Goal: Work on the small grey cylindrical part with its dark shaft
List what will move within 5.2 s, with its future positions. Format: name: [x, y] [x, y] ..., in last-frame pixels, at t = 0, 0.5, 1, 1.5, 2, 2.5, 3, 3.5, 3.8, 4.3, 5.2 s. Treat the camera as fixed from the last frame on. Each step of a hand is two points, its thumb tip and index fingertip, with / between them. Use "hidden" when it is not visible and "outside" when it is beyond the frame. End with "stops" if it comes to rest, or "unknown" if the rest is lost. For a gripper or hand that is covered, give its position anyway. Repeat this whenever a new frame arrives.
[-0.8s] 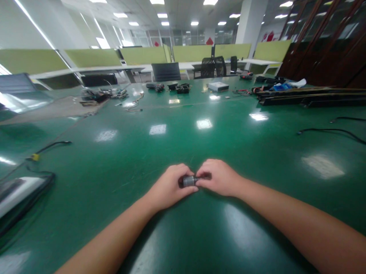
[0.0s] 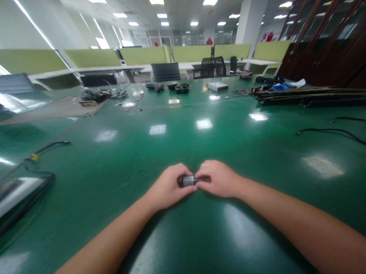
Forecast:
small dark ring fitting: [197, 180] [198, 180] [205, 180] [209, 180] [197, 180] [197, 180] [197, 179] [200, 180] [203, 180] [210, 179] [196, 179]
right hand: [197, 185]/[196, 183] [199, 184]/[197, 183] [206, 184]/[205, 183] [211, 184]/[209, 183] [198, 185]/[195, 182] [198, 184]/[195, 182] [198, 184]/[196, 182] [202, 184]/[199, 183] [205, 185]/[203, 184] [213, 182]/[211, 183] [198, 184]/[195, 181]

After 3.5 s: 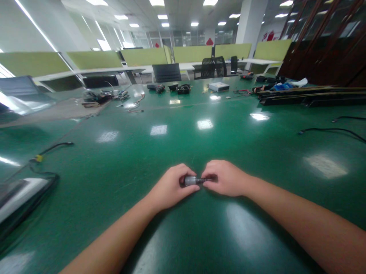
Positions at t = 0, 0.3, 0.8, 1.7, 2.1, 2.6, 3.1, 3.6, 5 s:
small dark ring fitting: [204, 180] [207, 180] [214, 179] [200, 179] [200, 180] [203, 181] [215, 179] [211, 180] [200, 179]
right hand: [205, 184]/[203, 183] [209, 185]/[207, 184] [217, 182]/[215, 183] [201, 184]/[198, 181] [201, 185]/[199, 182] [203, 185]/[202, 183] [217, 182]/[215, 181] [213, 183]/[211, 181] [202, 184]/[199, 181]

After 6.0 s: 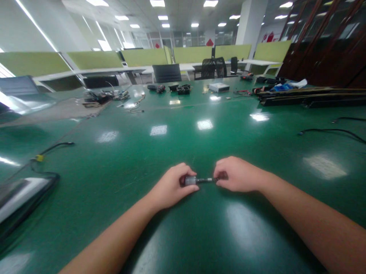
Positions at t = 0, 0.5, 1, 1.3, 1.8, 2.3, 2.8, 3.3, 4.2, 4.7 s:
small dark ring fitting: [216, 180] [207, 179] [202, 178] [202, 178] [203, 179] [210, 179] [216, 181] [202, 178] [203, 179] [210, 179]
left hand: [198, 188]/[195, 180] [200, 187]/[196, 179] [202, 183]/[201, 176] [201, 186]/[200, 179] [201, 186]/[200, 180] [200, 188]/[198, 180] [198, 190]/[196, 182] [202, 187]/[201, 179] [203, 187]/[205, 178] [201, 188]/[202, 178]
right hand: [218, 183]/[216, 183] [209, 183]/[207, 182] [203, 181]/[202, 181] [203, 182]/[202, 181] [204, 183]/[202, 181] [211, 183]/[210, 181] [219, 185]/[216, 183] [202, 184]/[201, 181] [204, 183]/[202, 181] [210, 183]/[210, 182]

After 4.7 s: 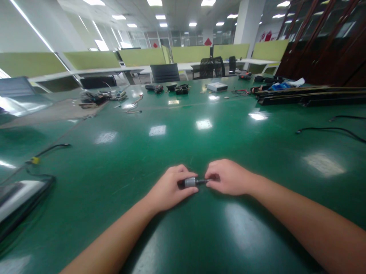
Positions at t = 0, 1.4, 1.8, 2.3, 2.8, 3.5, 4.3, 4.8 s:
right hand: [207, 185]/[207, 183] [200, 183]/[200, 182] [201, 184]/[199, 183] [207, 183]/[205, 182] [215, 185]/[213, 185] [202, 184]/[199, 183] [201, 184]/[199, 182] [211, 184]/[210, 183]

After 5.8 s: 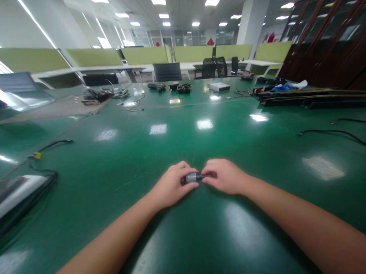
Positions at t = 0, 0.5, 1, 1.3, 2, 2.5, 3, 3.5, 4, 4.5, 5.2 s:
small dark ring fitting: [203, 176] [200, 177] [201, 178] [200, 179] [206, 179] [209, 180] [212, 179] [201, 178] [200, 178] [199, 179] [207, 179]
right hand: [204, 181]/[203, 181] [200, 182]/[199, 180] [202, 182]/[200, 181] [202, 183]/[200, 181] [208, 183]/[206, 182] [212, 184]/[210, 182] [213, 184]/[211, 181] [200, 182]/[199, 180] [201, 182]/[198, 180] [201, 183]/[197, 180] [208, 183]/[206, 183]

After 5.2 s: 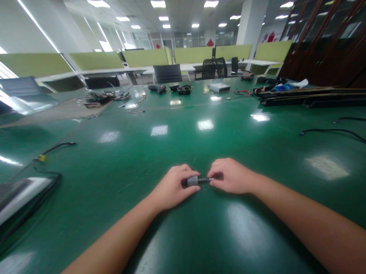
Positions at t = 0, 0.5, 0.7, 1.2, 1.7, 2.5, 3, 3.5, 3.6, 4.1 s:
right hand: [211, 183]/[208, 182] [219, 183]/[217, 183] [217, 184]/[215, 183] [204, 183]/[202, 182] [204, 184]/[202, 182] [211, 184]/[210, 183] [218, 183]/[216, 183] [204, 183]/[202, 183] stops

